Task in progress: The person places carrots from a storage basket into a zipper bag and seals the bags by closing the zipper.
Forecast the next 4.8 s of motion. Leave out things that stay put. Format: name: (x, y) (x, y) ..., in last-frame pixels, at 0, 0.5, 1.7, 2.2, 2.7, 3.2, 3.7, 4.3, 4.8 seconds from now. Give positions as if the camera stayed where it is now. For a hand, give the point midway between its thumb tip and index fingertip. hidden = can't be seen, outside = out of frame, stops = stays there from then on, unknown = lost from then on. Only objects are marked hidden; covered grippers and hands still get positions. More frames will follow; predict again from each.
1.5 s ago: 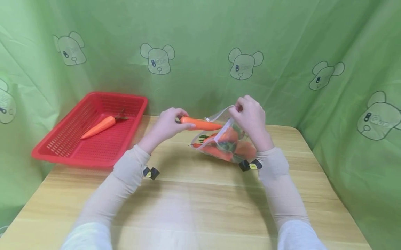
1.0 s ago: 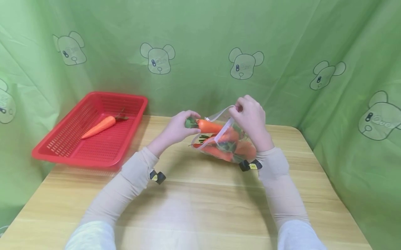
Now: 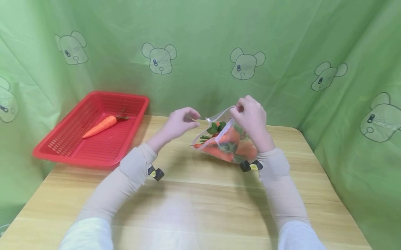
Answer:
orange carrot with green leaves: (103, 126) (103, 126) (103, 126) (103, 126) (103, 126) (107, 127) (111, 125) (112, 124) (111, 111)
left hand: (209, 121) (191, 112) (141, 87) (131, 92) (128, 104) (127, 118) (126, 125) (127, 122) (125, 108)

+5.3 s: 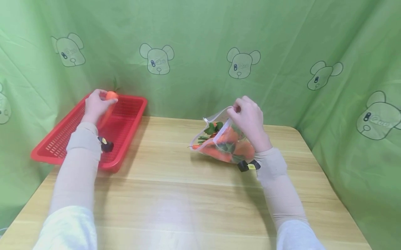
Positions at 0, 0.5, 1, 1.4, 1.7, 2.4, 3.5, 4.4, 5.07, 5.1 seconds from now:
orange carrot with green leaves: (109, 108) (118, 97) (140, 92) (161, 93) (177, 98) (205, 113) (224, 132) (221, 132) (227, 134) (227, 134)
left hand: (123, 96) (127, 84) (142, 82) (161, 84) (177, 89) (204, 112) (212, 122) (217, 128) (216, 131) (215, 132)

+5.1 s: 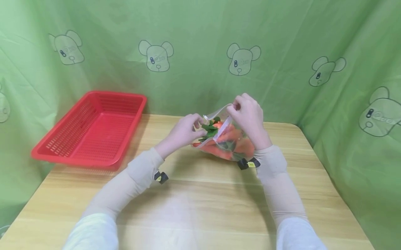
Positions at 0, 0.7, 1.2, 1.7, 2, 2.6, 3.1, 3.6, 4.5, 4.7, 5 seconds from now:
clear zipper bag: (226, 139) (226, 139) (225, 139) (226, 139) (227, 138) (227, 135) (226, 136) (229, 131) (215, 124) (212, 121) (209, 119)
left hand: (215, 129) (216, 125) (218, 127) (220, 122) (212, 119) (213, 118) (217, 121) (215, 107) (206, 94) (201, 91) (189, 87)
right hand: (243, 109) (244, 109) (244, 109) (245, 108) (247, 107) (250, 104) (249, 103) (257, 100) (258, 135) (259, 129) (265, 110)

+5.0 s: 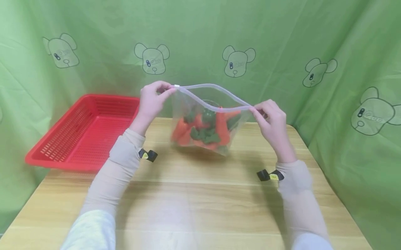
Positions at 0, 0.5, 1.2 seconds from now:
right hand: (260, 111) (243, 98) unknown

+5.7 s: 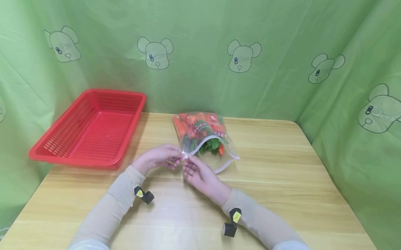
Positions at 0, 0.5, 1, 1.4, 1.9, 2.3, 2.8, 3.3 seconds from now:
clear zipper bag: (203, 139) (204, 139) (203, 138) (202, 135) (201, 132) (199, 129) (196, 128) hidden
left hand: (194, 157) (193, 156) (190, 152) (185, 147) (177, 140) (172, 138) (167, 135) unknown
right hand: (197, 156) (197, 154) (198, 150) (203, 146) (211, 142) (219, 141) (232, 141) unknown

